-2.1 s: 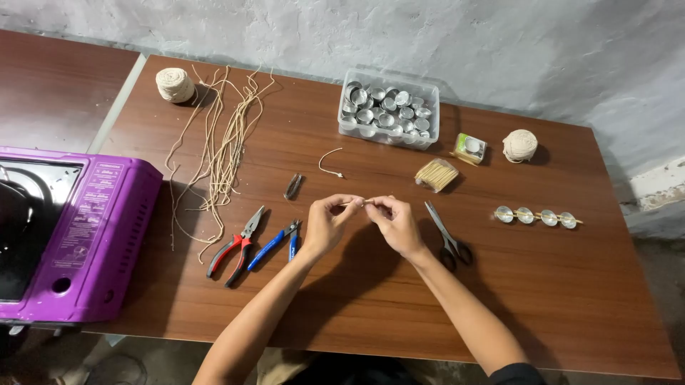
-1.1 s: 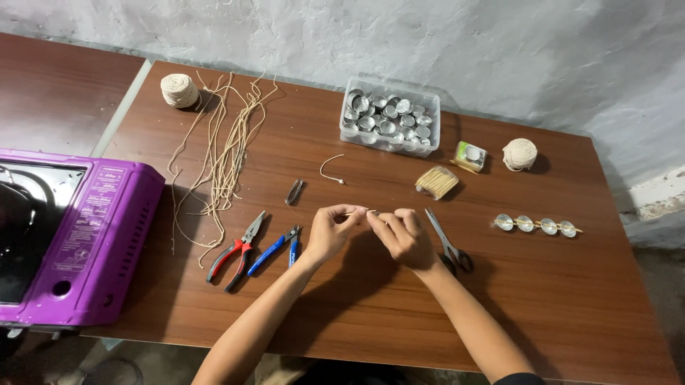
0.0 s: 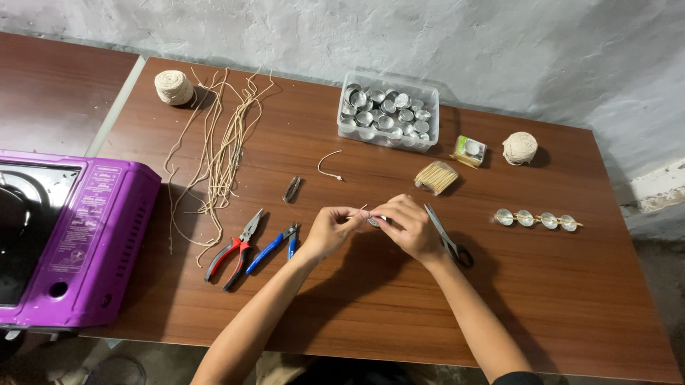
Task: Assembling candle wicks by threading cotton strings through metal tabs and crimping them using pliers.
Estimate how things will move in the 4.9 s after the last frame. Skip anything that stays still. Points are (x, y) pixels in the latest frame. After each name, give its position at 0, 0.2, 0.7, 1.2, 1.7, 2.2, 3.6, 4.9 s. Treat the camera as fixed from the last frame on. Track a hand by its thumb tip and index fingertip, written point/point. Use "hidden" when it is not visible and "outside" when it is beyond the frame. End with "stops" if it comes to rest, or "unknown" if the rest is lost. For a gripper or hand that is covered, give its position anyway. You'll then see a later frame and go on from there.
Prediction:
thin wooden stick: (365, 216) (369, 220) (371, 220) (376, 217) (376, 219) (381, 222) (379, 223) (368, 251)
left hand: (369, 214)/(373, 215) (369, 219)/(374, 222) (371, 218)/(371, 224) (368, 223)/(372, 219) (366, 225)/(369, 224) (375, 225)/(377, 229) (378, 228)/(377, 226) (257, 262)/(237, 239)
right hand: (373, 216)/(370, 215) (377, 217)/(377, 217) (377, 218)/(375, 220) (385, 219)/(384, 218) (384, 219)/(383, 214) (386, 213)/(385, 211) (383, 219)/(381, 220) (375, 240)/(375, 236)

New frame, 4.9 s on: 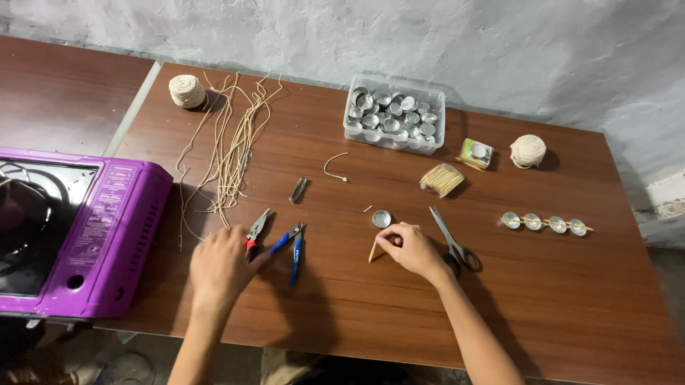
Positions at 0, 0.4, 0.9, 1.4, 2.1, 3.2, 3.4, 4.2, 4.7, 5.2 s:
red-handled needle-nose pliers: (250, 242) (248, 243) (325, 242) (444, 228) (432, 236) (441, 210) (436, 215) (409, 236) (415, 235) (427, 230)
thin wooden stick: (372, 250) (371, 252) (371, 252) (371, 252) (369, 220) (400, 201) (387, 196) (381, 197) stops
left hand: (264, 260)/(245, 237) (255, 275)/(223, 255) (312, 276)/(318, 242) (371, 272)/(350, 255) (355, 230)/(346, 227) (389, 209)/(391, 202) (375, 206)/(378, 199) stops
right hand: (381, 241)/(380, 237) (390, 242)/(389, 245) (353, 274)/(346, 254) (429, 230)/(426, 227) (422, 237)/(415, 244) (423, 212)/(423, 208) (429, 218)/(433, 213) (393, 236)/(398, 230) (408, 237)/(419, 243) (421, 233)/(432, 238)

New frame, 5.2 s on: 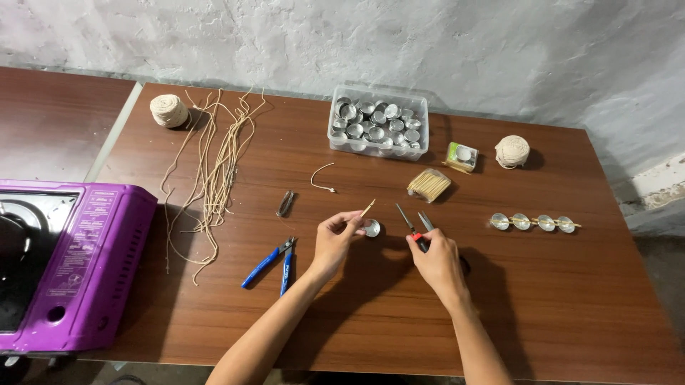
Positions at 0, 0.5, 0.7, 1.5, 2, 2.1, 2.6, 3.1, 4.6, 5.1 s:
red-handled needle-nose pliers: (416, 236) (408, 230) (397, 236) (395, 238) stops
right hand: (411, 239)/(423, 243) (415, 250)/(415, 248) (408, 256)/(404, 251) (399, 250)/(405, 254) (394, 251)/(402, 258) (393, 251)/(401, 257) (391, 253)/(399, 258) (394, 253)/(402, 261) (393, 251)/(397, 256) (395, 250)/(401, 254)

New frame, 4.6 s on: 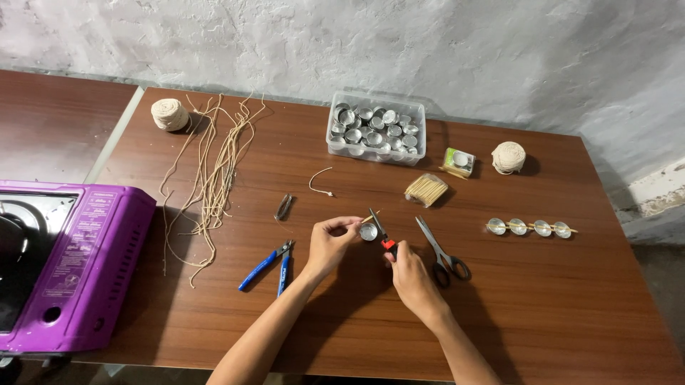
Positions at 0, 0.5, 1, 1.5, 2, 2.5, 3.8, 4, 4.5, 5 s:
right hand: (389, 255)/(394, 259) (391, 253)/(397, 258) (389, 247)/(396, 248) (394, 253)/(399, 258) (390, 247)/(396, 248) (396, 254)/(398, 259) (401, 259)/(397, 259) (404, 258)/(399, 257) (394, 254)/(397, 258) (394, 253)/(396, 257)

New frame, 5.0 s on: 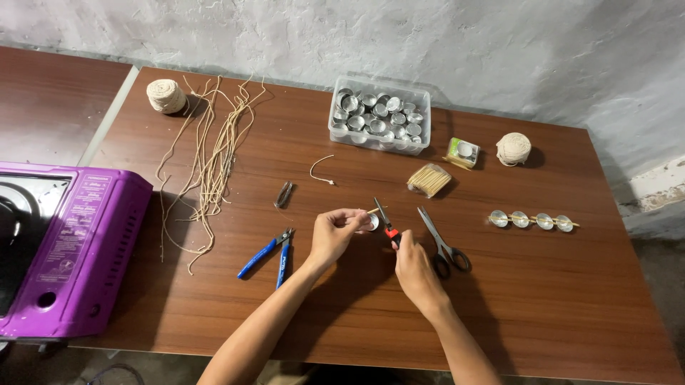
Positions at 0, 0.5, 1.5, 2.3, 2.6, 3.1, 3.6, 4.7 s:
red-handled needle-nose pliers: (392, 232) (393, 233) (395, 233) (395, 232) (397, 230) (421, 219) (415, 223) (212, 267)
thin wooden stick: (374, 211) (373, 211) (375, 212) (373, 211) (371, 209) (364, 199) (339, 236) (336, 247)
left hand: (369, 215)/(367, 212) (369, 214)/(368, 212) (372, 216)/(371, 212) (372, 216)/(371, 211) (369, 213)/(369, 209) (359, 205)/(358, 201) (332, 242)/(325, 239) (224, 276)/(205, 280)
right hand: (397, 244)/(398, 248) (398, 244)/(402, 247) (398, 242)/(398, 246) (403, 247)/(401, 246) (398, 240)/(400, 236) (404, 230)/(422, 236) (400, 232)/(415, 238) (290, 295)/(288, 270)

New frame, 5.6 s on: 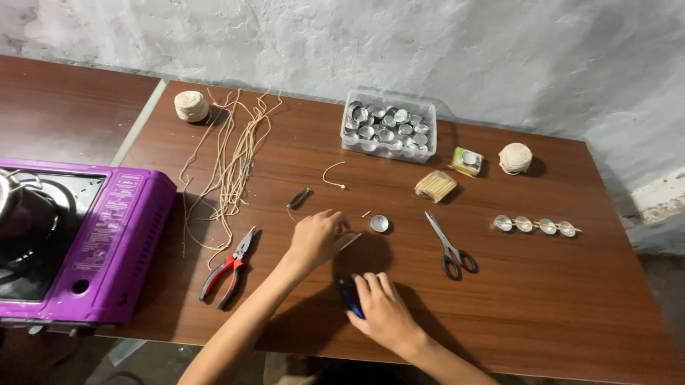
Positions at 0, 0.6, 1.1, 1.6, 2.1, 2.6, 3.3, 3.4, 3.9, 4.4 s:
blue-handled flush cutters: (350, 294) (397, 297) (421, 217) (419, 219) (417, 217) (402, 230) (402, 237) stops
thin wooden stick: (350, 242) (364, 213) (378, 198) (388, 219) (388, 213) (371, 209) (376, 209) stops
left hand: (355, 236)/(344, 229) (367, 214)/(361, 214) (381, 201)/(368, 186) (396, 223)/(387, 207) (389, 215)/(387, 212) (376, 208)/(370, 190) (381, 214)/(372, 196) (380, 215)/(370, 199) (381, 217)/(373, 204) (381, 216)/(373, 205)
right hand: (347, 312)/(356, 275) (398, 320)/(409, 289) (399, 227)/(406, 213) (398, 220)/(406, 208) (401, 218)/(402, 206) (394, 231)/(391, 236) (392, 238)/(390, 250) (393, 238)/(389, 249) (393, 239)/(391, 252) (392, 240)/(395, 256)

